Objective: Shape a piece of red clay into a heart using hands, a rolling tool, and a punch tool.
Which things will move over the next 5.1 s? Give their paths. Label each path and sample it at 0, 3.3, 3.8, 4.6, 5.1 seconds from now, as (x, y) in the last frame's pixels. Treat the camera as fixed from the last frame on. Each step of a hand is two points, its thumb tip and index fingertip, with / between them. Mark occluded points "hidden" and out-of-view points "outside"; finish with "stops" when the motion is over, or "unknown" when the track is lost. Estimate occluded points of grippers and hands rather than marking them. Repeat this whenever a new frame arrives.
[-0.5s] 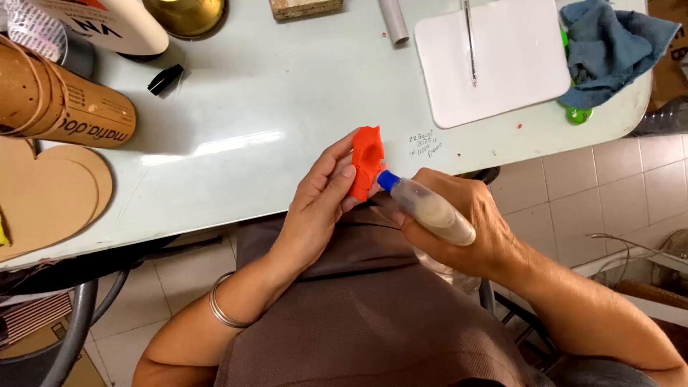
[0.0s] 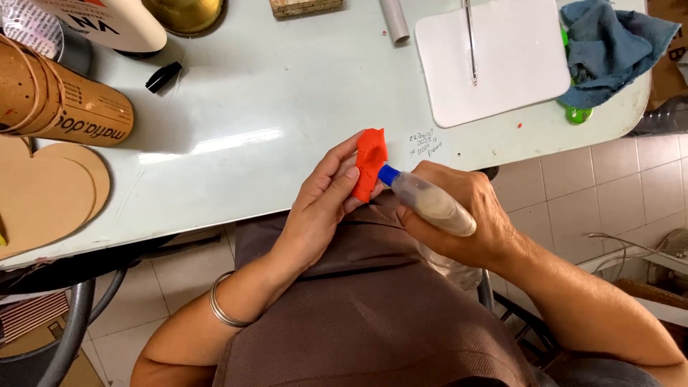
red clay piece: (370, 163) (176, 182) (207, 172) (319, 128) (311, 10)
clear spray bottle: (433, 214) hidden hidden outside outside
blue cloth: (611, 49) (343, 150) (318, 198) (595, 77) (595, 77)
left hand: (355, 169)/(368, 135) (180, 191)/(174, 185) (216, 209)/(197, 157) (300, 140)/(313, 116) (292, 24)/(272, 4)
right hand: (403, 207)/(414, 206) (345, 184)/(337, 147) (323, 248)/(308, 202) (379, 91)/(343, 88) (325, 43)/outside

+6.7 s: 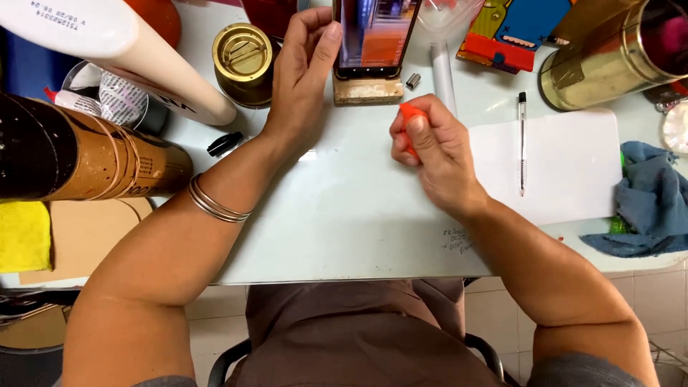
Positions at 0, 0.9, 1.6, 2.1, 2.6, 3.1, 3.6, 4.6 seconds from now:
red clay piece: (411, 125) (392, 118) (383, 142) (399, 145) (387, 147) (366, 138) (379, 141) (373, 156)
left hand: (331, 30)/(339, 16) (357, 93)/(345, 51) (382, 171)/(379, 115) (386, 179)/(393, 142) (382, 184)/(376, 124) (359, 152)/(366, 118) (380, 175)/(381, 131) (382, 182)/(382, 123)
right hand: (415, 116)/(401, 128) (395, 133)/(384, 95) (396, 131)/(379, 143) (385, 157)/(372, 148) (389, 145)/(378, 154) (379, 162)/(350, 140) (384, 143)/(371, 150) (378, 146)/(369, 151)

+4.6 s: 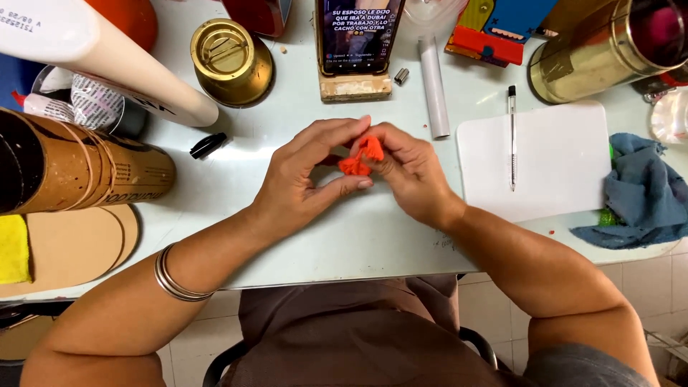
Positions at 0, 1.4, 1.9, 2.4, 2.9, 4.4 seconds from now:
red clay piece: (361, 156) (362, 151) (364, 137) (360, 160) (344, 143) (351, 173)
left hand: (371, 182)/(369, 122) (363, 173)/(354, 119) (356, 165)/(353, 118) (370, 178)/(364, 126) (349, 154)/(343, 122) (351, 158)/(342, 136)
right hand: (366, 145)/(357, 150) (362, 138)/(340, 142) (373, 148)/(360, 121) (375, 137)/(353, 141) (349, 165)/(349, 125) (342, 178)/(339, 138)

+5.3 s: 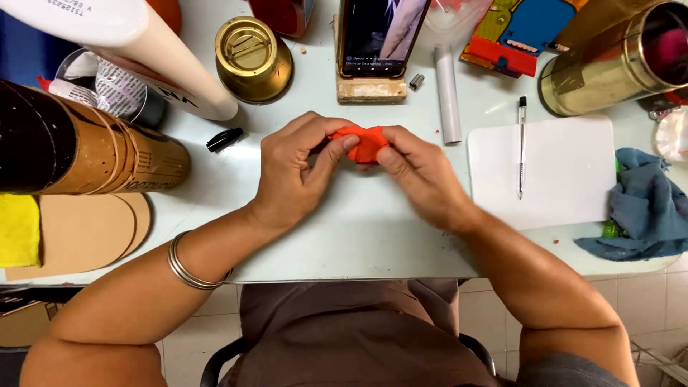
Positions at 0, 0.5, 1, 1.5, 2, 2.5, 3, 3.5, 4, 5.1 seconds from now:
red clay piece: (362, 143) (363, 139) (362, 152) (383, 150) (374, 166) (380, 126) (369, 144) (373, 149) (361, 153) (364, 147)
left hand: (354, 135)/(361, 131) (361, 144)/(363, 122) (366, 149)/(365, 138) (379, 179)/(377, 145) (370, 165)/(369, 160) (364, 147)/(360, 117) (364, 144)/(363, 135) (368, 157)/(358, 134) (355, 131)/(357, 128) (372, 151)/(370, 141)
right hand: (381, 149)/(359, 145) (371, 161)/(378, 139) (367, 178)/(364, 127) (394, 136)/(388, 131) (383, 149)/(376, 152) (393, 133)/(388, 111) (379, 148)/(374, 130) (378, 138)/(375, 136) (369, 179)/(370, 129) (365, 171)/(371, 132)

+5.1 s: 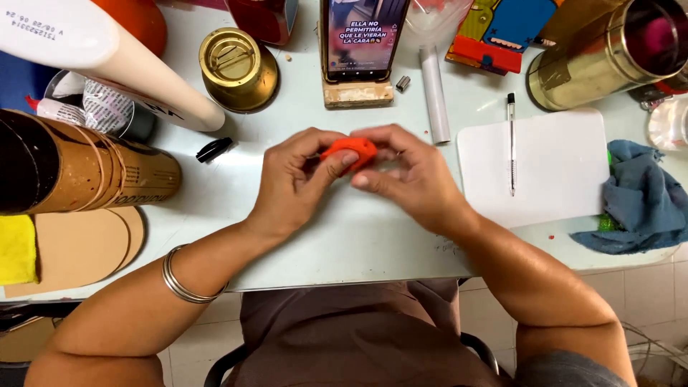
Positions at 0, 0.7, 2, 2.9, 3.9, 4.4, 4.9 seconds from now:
red clay piece: (350, 152) (355, 157) (365, 168) (384, 124) (413, 105) (420, 103) (391, 136)
left hand: (358, 155)/(356, 145) (362, 171)/(360, 165) (366, 191)/(370, 166) (348, 151)/(353, 182) (322, 53)/(324, 48) (319, 57)/(318, 49) (302, 48)/(327, 44)
right hand: (353, 175)/(357, 136) (370, 152)/(373, 175) (362, 183)/(380, 133) (368, 154)/(382, 105) (415, 89)/(407, 102) (418, 94)/(414, 95) (383, 166)/(378, 90)

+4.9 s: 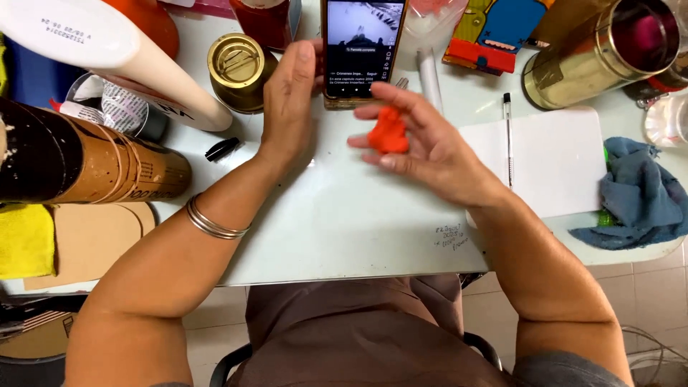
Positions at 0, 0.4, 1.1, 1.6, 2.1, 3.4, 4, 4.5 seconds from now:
red clay piece: (388, 131) (397, 136) (401, 123) (379, 125) (385, 124) (380, 109) (377, 129) (397, 120)
left hand: (304, 50)/(328, 47) (326, 97)/(315, 69) (400, 175)/(374, 102) (389, 149)/(371, 93) (387, 152)/(378, 89) (376, 133)/(361, 85) (370, 126)/(379, 109) (381, 134)/(380, 102)
right hand: (382, 160)/(375, 88) (396, 125)/(378, 121) (408, 125)/(386, 96) (403, 122)/(373, 108) (398, 127)/(382, 98) (402, 124)/(388, 88) (385, 140)/(375, 109) (398, 117)/(389, 115)

